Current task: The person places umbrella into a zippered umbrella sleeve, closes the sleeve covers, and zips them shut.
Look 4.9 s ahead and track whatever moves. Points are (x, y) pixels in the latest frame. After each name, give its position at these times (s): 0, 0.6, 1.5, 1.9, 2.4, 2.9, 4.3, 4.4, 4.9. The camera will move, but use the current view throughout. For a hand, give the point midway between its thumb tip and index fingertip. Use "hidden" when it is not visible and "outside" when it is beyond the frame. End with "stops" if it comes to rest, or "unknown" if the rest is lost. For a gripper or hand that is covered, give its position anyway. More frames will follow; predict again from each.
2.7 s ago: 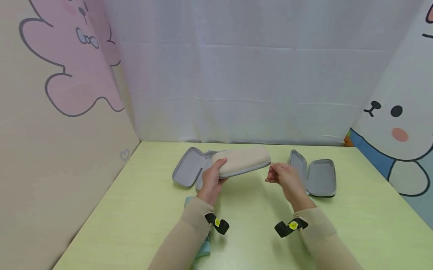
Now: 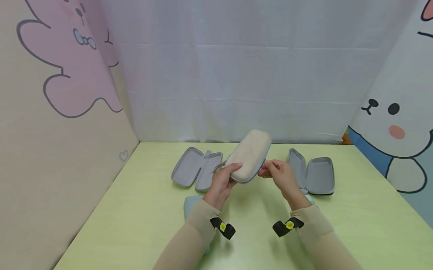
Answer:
cream zippered umbrella case: (248, 156) (247, 156) (241, 151) (238, 151) (236, 158) (235, 161) (233, 159) stops
left hand: (239, 163) (238, 162) (235, 158) (234, 159) (234, 161) (232, 164) (229, 160) stops
right hand: (261, 165) (256, 170) (251, 174) (251, 174) (259, 169) stops

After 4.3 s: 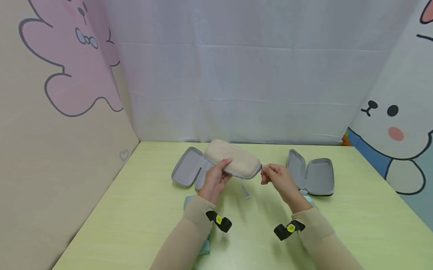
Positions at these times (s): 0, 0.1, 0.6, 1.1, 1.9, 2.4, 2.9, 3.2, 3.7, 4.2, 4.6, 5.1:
cream zippered umbrella case: (233, 159) (232, 159) (231, 161) (230, 160) (227, 158) (227, 158) (233, 158) (244, 164) (259, 180) (261, 185) stops
left hand: (229, 160) (229, 159) (227, 161) (227, 160) (225, 158) (226, 157) (233, 159) (242, 164) (254, 177) (254, 184) (256, 186) (206, 192)
right hand: (260, 171) (259, 172) (259, 171) (258, 174) (250, 176) (243, 179) (245, 184) (265, 179) (268, 184) (269, 190) (269, 190) (257, 184)

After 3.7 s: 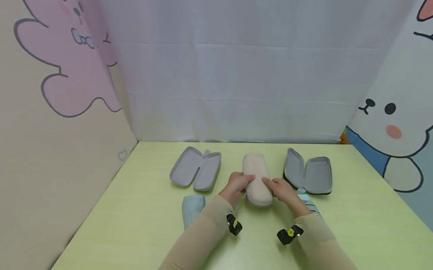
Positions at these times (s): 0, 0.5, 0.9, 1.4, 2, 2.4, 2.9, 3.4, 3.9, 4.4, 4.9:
light blue folded umbrella: (195, 224) (195, 224) (195, 224) (195, 224) (196, 225) (197, 224) (196, 224) (192, 221) (185, 210) (183, 194) (184, 178)
left hand: (252, 176) (252, 183) (255, 185) (204, 191) (192, 217) (194, 215) (194, 212) (191, 208) (184, 197) (181, 181) (181, 166)
right hand: (266, 183) (268, 189) (268, 189) (255, 183) (231, 190) (221, 185) (211, 185) stops

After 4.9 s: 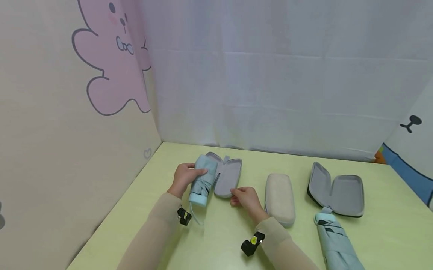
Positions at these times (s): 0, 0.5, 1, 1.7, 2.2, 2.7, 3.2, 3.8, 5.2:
mint zippered case with gray lining: (219, 175) (218, 175) (217, 177) (217, 178) (216, 180) (214, 183) (212, 185) stops
light blue folded umbrella: (203, 181) (201, 167) (200, 156) (204, 166) (208, 175) (204, 179) (200, 184) (198, 188) (199, 188)
left hand: (201, 168) (197, 156) (194, 146) (201, 154) (206, 163) (202, 171) (194, 171) (194, 178) (199, 185)

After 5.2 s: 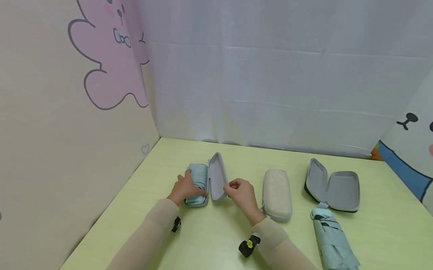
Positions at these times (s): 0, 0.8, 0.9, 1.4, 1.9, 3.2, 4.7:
mint zippered case with gray lining: (208, 181) (210, 182) (209, 182) (209, 182) (208, 181) (204, 185) (221, 173)
left hand: (197, 181) (204, 186) (204, 186) (203, 181) (202, 183) (195, 181) (216, 171)
right hand: (225, 187) (222, 185) (221, 185) (219, 185) (216, 187) (220, 185) (238, 172)

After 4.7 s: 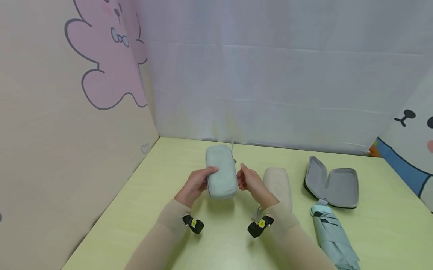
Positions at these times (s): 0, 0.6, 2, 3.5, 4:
mint zippered case with gray lining: (221, 172) (233, 178) (231, 178) (228, 174) (226, 172)
left hand: (216, 170) (228, 175) (226, 174) (222, 169) (218, 167)
right hand: (238, 171) (246, 167) (247, 171) (244, 175) (244, 178)

